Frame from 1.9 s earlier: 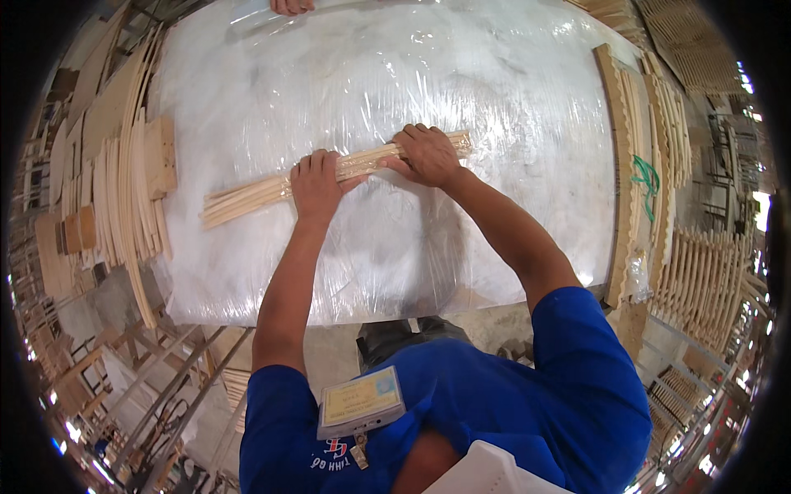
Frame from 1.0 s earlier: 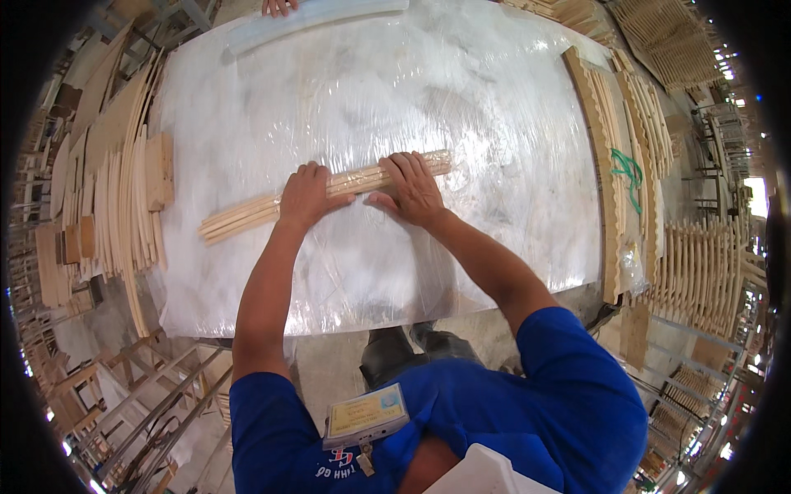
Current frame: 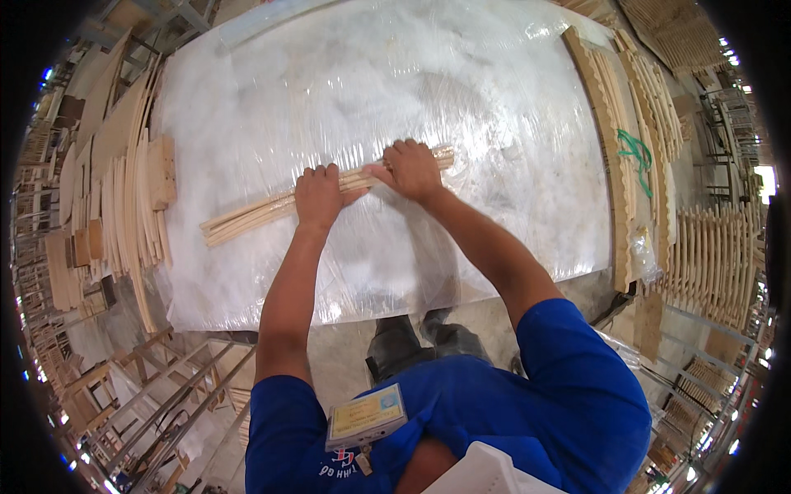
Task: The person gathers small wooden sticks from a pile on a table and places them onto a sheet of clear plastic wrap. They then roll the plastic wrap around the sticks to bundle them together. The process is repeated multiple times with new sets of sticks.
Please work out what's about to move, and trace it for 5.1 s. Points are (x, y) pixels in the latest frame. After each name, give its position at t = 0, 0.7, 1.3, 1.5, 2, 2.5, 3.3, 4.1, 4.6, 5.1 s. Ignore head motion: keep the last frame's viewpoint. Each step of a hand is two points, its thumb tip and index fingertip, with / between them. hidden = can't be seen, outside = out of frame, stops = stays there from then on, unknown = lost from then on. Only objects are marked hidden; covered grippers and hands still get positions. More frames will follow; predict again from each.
bundle of wooden sticks: (329, 189) (323, 153) (329, 174) (323, 160) (322, 152) (322, 163) (318, 150) (315, 152) (314, 182) (305, 142)
left hand: (366, 190)/(334, 175) (364, 159)/(333, 141) (368, 171)/(339, 152) (362, 159)/(339, 147) (362, 146)/(347, 129) (380, 149)/(350, 146) (381, 149)/(349, 130) (364, 151)/(335, 129) (363, 171)/(331, 159) (361, 138)/(328, 123)
right hand: (367, 170)/(392, 159) (354, 152)/(378, 124) (369, 146)/(376, 119) (366, 122)/(370, 98) (366, 137)/(371, 111) (370, 132)/(388, 135) (371, 119)/(380, 113) (345, 120)/(365, 88) (366, 178)/(377, 145) (348, 109)/(362, 92)

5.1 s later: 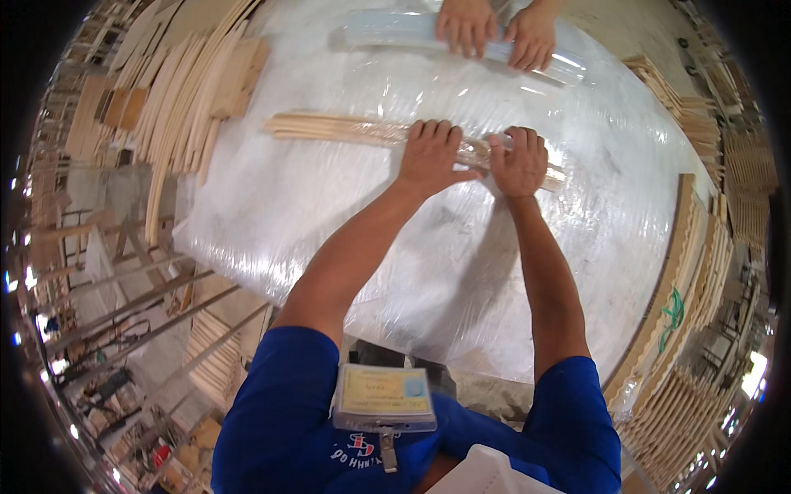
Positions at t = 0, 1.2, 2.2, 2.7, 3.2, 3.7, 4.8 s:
bundle of wooden sticks: (423, 138) (419, 166) (421, 183) (414, 128) (404, 191) (395, 137) (426, 144)
left hand: (479, 170)/(456, 134) (459, 191)/(433, 154) (450, 206)/(422, 169) (460, 166)/(429, 119) (446, 215)/(418, 183) (441, 163)/(411, 122) (451, 163)/(420, 127)
right hand: (485, 135)/(506, 126) (472, 177)/(498, 171) (474, 192)/(494, 174) (482, 115)/(505, 99) (457, 205)/(484, 182) (460, 107)/(483, 88) (493, 94)/(505, 107)

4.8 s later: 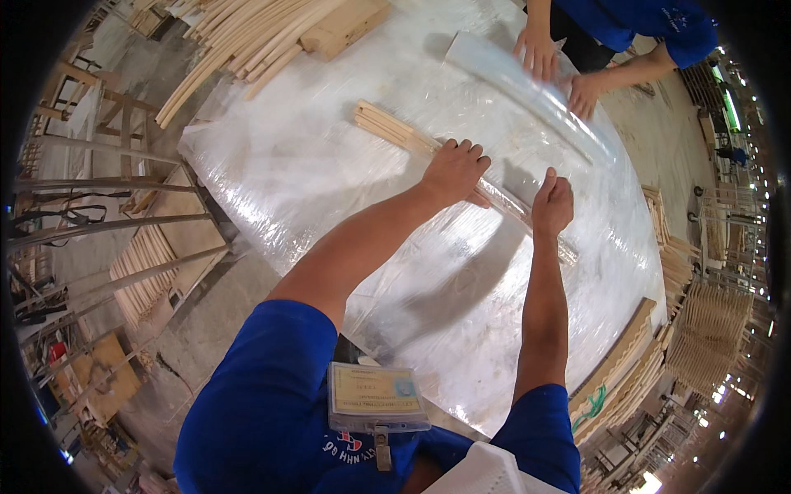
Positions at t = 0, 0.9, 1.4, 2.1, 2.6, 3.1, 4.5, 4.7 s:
bundle of wooden sticks: (473, 182) (482, 192) (456, 249) (475, 191) (464, 226) (484, 196) (466, 223) (455, 263)
left hand: (486, 208)/(476, 165) (494, 228)/(489, 187) (465, 275)/(456, 235) (481, 212)/(471, 169) (474, 243)/(461, 199) (486, 214)/(474, 169) (443, 231)/(421, 186) (429, 258)/(410, 220)
right hand: (547, 172)/(548, 186) (562, 187)/(570, 184) (480, 276)/(508, 264) (505, 195)/(517, 204) (486, 245)/(522, 230) (502, 208)/(521, 214) (464, 242)/(502, 232) (451, 276)/(486, 260)

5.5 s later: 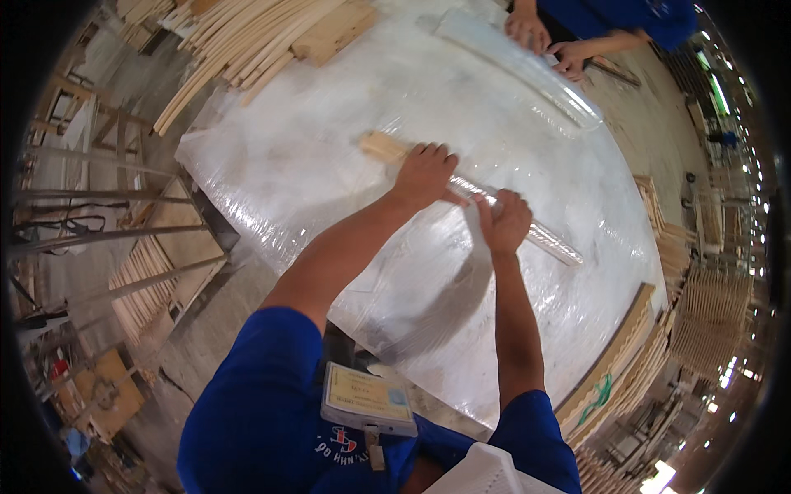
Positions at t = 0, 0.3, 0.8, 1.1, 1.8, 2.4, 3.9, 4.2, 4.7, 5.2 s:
bundle of wooden sticks: (476, 194) (458, 260) (481, 184) (485, 195) (485, 180) (450, 245) (453, 206) (465, 173) (444, 234) (467, 166)
left hand: (464, 207)/(451, 165) (441, 268)/(427, 227) (473, 194)/(459, 154) (470, 211)/(453, 168) (477, 192)/(464, 151) (429, 255)/(413, 214) (440, 219)/(424, 180) (459, 187)/(444, 149) (428, 244)/(408, 208) (464, 184)/(446, 142)
right hand: (474, 196)/(497, 193) (450, 280)/(483, 263) (518, 152)/(536, 151) (482, 213)/(516, 205) (510, 163)/(527, 164) (441, 265)/(472, 249) (466, 207)/(501, 186) (502, 145)/(512, 155) (446, 266)/(477, 244) (506, 132)/(512, 141)

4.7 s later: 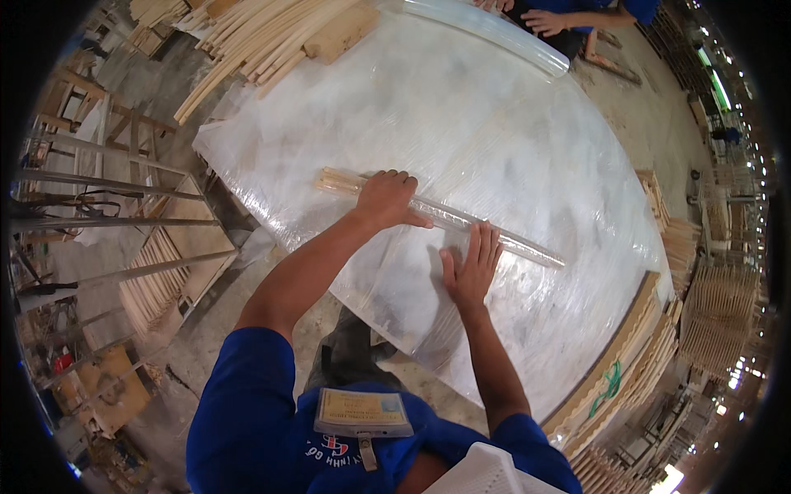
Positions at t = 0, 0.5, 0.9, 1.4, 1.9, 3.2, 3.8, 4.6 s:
bundle of wooden sticks: (444, 216) (463, 150) (443, 212) (445, 150) (433, 208) (424, 199) (443, 150) (439, 144)
left hand: (428, 226)/(407, 193) (461, 167)/(442, 129) (432, 226)/(410, 187) (450, 172)/(433, 134) (431, 222)/(409, 191) (433, 209)/(413, 174) (444, 166)/(425, 129) (444, 164)/(427, 123)
right hand: (446, 247)/(476, 224) (499, 116)/(506, 126) (450, 210)/(469, 203) (477, 126)/(499, 114) (459, 206)/(474, 210) (439, 234)/(473, 205) (474, 151)/(488, 156) (492, 115)/(501, 116)

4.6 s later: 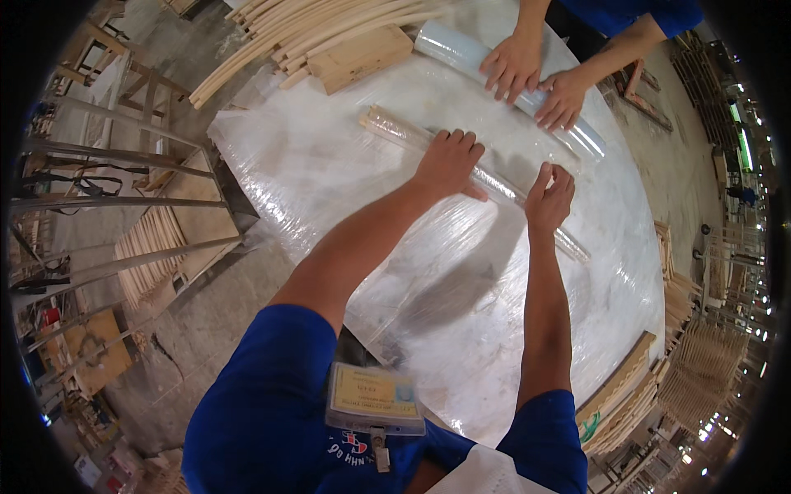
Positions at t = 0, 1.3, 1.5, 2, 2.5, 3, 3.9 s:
bundle of wooden sticks: (483, 178) (468, 203) (453, 255) (469, 201) (461, 221) (465, 208) (443, 218)
left hand: (484, 200)/(475, 153) (470, 225)/(457, 179) (455, 270)/(443, 226) (485, 232)/(476, 186) (464, 247)/(449, 201) (465, 233)/(461, 187) (462, 247)/(447, 204)
right hand: (545, 161)/(551, 162) (502, 216)/(518, 222) (488, 272)/(513, 260) (528, 178)/(554, 167) (488, 228)/(505, 235) (505, 207)/(546, 194) (476, 254)/(519, 236)

